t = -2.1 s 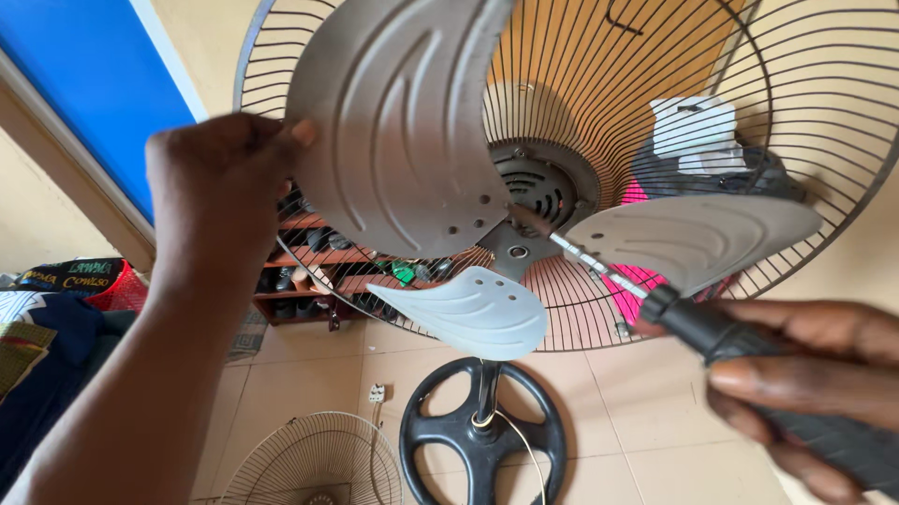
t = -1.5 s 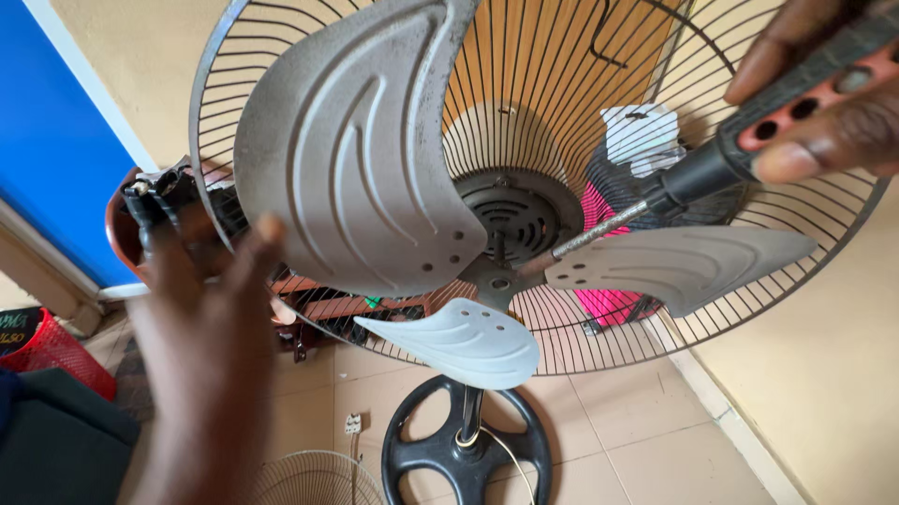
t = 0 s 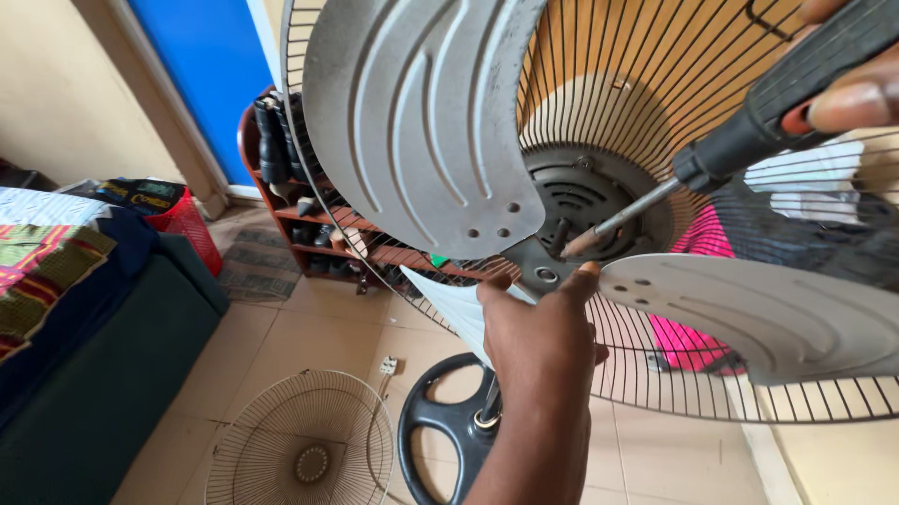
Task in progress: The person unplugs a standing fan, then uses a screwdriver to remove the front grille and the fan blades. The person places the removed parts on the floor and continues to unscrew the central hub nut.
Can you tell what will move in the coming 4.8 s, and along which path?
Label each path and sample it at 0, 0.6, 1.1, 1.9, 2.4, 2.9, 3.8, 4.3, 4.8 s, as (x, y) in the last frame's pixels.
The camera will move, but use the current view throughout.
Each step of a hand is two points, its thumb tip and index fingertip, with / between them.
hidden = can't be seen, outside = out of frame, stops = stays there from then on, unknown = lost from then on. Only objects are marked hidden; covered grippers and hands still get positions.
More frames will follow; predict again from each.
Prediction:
black and red screwdriver: (730, 151) (725, 135) (714, 144) (669, 145) (657, 125) (669, 126) (664, 116) (675, 132) (679, 115)
left hand: (591, 263)/(519, 272) (575, 271)/(553, 257) (567, 274)/(552, 259) (565, 269)/(517, 268) (568, 267)/(543, 259) (566, 272)/(559, 273) (540, 242)/(531, 259) (543, 236)/(523, 260) (502, 238)/(522, 264)
right hand: (724, 134)/(694, 77) (716, 111)/(687, 53) (721, 112)/(693, 54) (733, 99)/(705, 42) (721, 95)/(686, 33) (712, 90)/(674, 34) (713, 81)/(676, 39) (719, 81)/(677, 40) (731, 56)/(708, 76)

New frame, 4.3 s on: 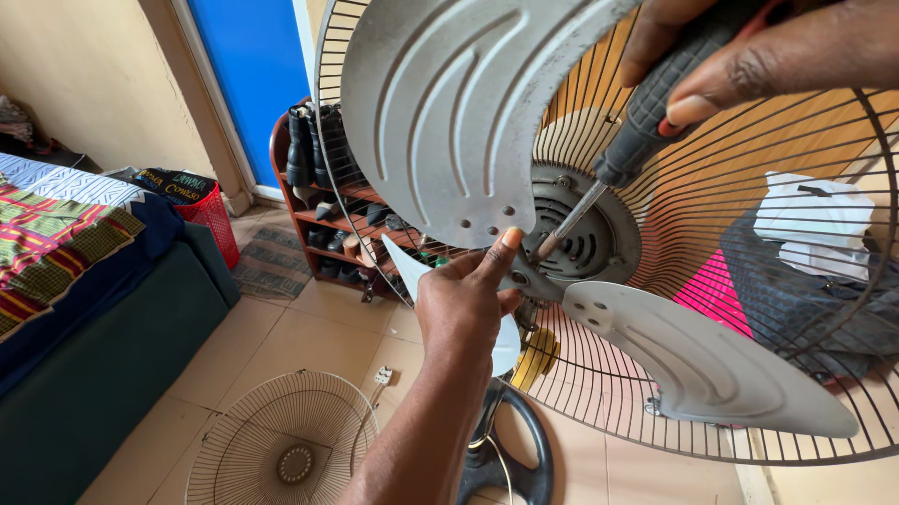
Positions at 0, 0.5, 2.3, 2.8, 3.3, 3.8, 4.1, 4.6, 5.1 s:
black and red screwdriver: (632, 147) (601, 117) (605, 106) (626, 130) (630, 128) (614, 118) (643, 138) (641, 131) (641, 124)
left hand: (515, 233)/(502, 259) (482, 234)/(502, 265) (511, 237)/(511, 266) (512, 236)/(511, 269) (512, 240)/(513, 272) (511, 239)/(511, 270) (506, 234)/(509, 268) stops
right hand: (667, 104)/(636, 69) (641, 72)/(621, 86) (601, 82)/(607, 58) (579, 99)/(601, 63) (652, 113)/(641, 50) (599, 140)/(551, 53) (667, 118)/(687, 63) (658, 121)/(662, 46) (684, 111)/(653, 17)

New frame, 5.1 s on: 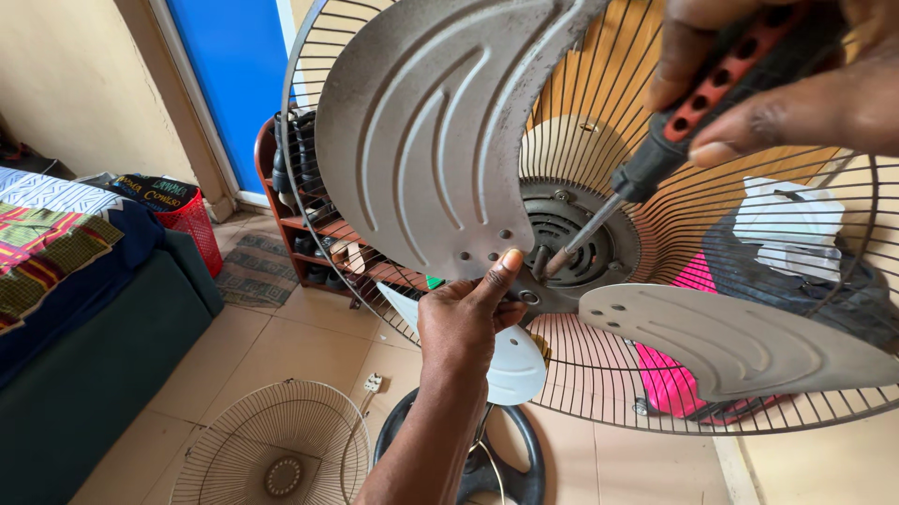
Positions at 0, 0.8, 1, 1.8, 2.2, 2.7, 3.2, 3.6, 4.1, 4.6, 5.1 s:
black and red screwdriver: (653, 159) (651, 155) (637, 154) (628, 156) (653, 162) (629, 156) (643, 161) (635, 159) (645, 155) (655, 162) (670, 167)
right hand: (697, 147)/(666, 56) (694, 141)/(643, 86) (678, 155)/(622, 111) (659, 118)/(622, 66) (668, 92)/(673, 67) (655, 170)/(626, 76) (675, 138)/(653, 65) (665, 155)/(647, 62) (638, 131)/(623, 48) (682, 121)/(714, 67) (703, 94)/(729, 75)

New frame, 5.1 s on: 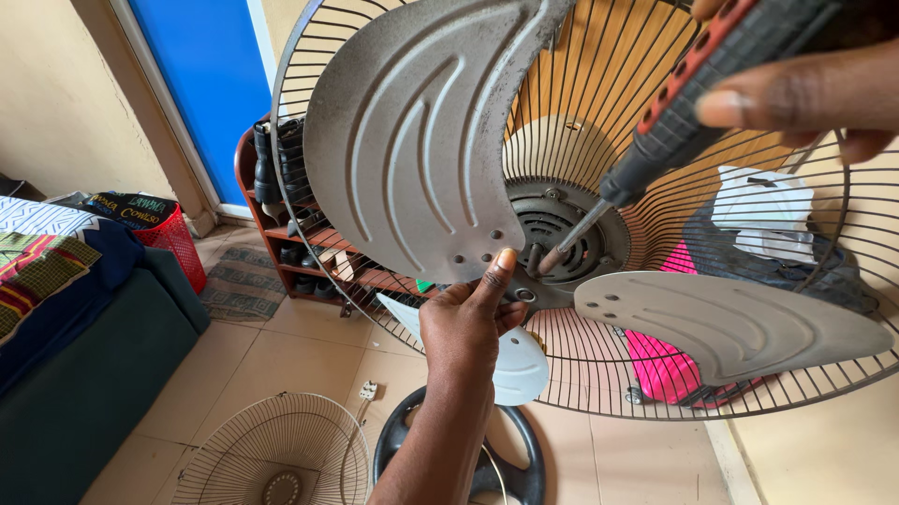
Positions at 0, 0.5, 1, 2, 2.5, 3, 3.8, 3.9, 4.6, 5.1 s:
black and red screwdriver: (649, 159) (648, 164) (653, 166) (636, 158) (630, 146) (625, 153) (585, 181) (565, 188) (522, 192) (550, 207)
grey three-blade fan rotor: (525, 295) (524, 294) (523, 294) (524, 295) (523, 294) (524, 293) (508, 293) (501, 294) (485, 292) (489, 288)
left hand: (506, 257)/(507, 285) (505, 257)/(508, 285) (505, 257)/(508, 285) (505, 257)/(507, 287) (504, 257)/(507, 288) (505, 257)/(510, 287) (482, 262)/(490, 286) (479, 262)/(487, 289) (488, 276)/(477, 278) (484, 267)/(479, 279)
right hand: (676, 85)/(700, 66) (684, 104)/(700, 65) (681, 131)/(683, 63) (643, 95)/(627, 57) (677, 97)/(621, 39) (611, 151)/(613, 61) (607, 169)/(598, 104) (570, 178)/(569, 105) (517, 174)/(533, 107) (550, 120)/(630, 95)

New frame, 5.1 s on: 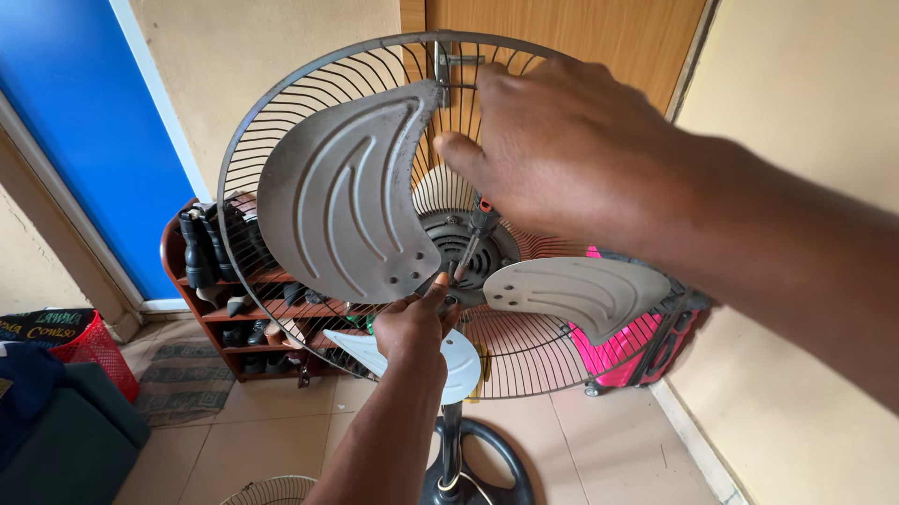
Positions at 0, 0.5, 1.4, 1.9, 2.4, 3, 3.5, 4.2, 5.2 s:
black and red screwdriver: (483, 219) (485, 203) (486, 203) (487, 205) (486, 199) (486, 198) (497, 196) stops
right hand: (468, 156)/(519, 131) (506, 182)/(504, 138) (521, 174)/(484, 150) (486, 175)/(492, 144) (516, 166)/(470, 164) (501, 185)/(463, 147) (509, 183)/(506, 132) (484, 155)/(482, 119) (493, 175)/(508, 125)

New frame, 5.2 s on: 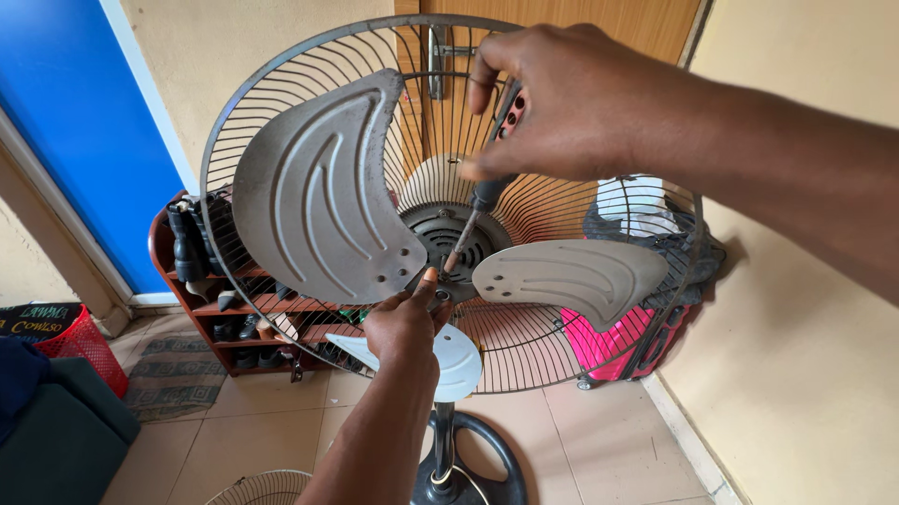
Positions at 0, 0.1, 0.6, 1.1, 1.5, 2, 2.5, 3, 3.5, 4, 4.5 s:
black and red screwdriver: (489, 187) (495, 190) (487, 179) (488, 183) (471, 175) (480, 175) (490, 176) (467, 174) (474, 181) (474, 197) (487, 215)
left hand: (432, 273)/(428, 294) (432, 275)/(428, 294) (430, 272)/(432, 293) (431, 272)/(431, 292) (430, 272)/(431, 291) (436, 289)/(432, 292) (440, 295)/(436, 294) (438, 296)/(435, 294) (433, 297)/(431, 292) (434, 271)/(424, 286) (436, 281)/(431, 289)
right hand: (483, 170)/(499, 118) (467, 159)/(517, 110) (526, 150)/(496, 132) (489, 141)/(496, 126) (452, 149)/(462, 112) (510, 141)/(481, 118) (478, 128)/(518, 127) (463, 156)/(464, 121) (469, 147)/(473, 117) (468, 203)/(467, 162) (479, 227)/(503, 203)

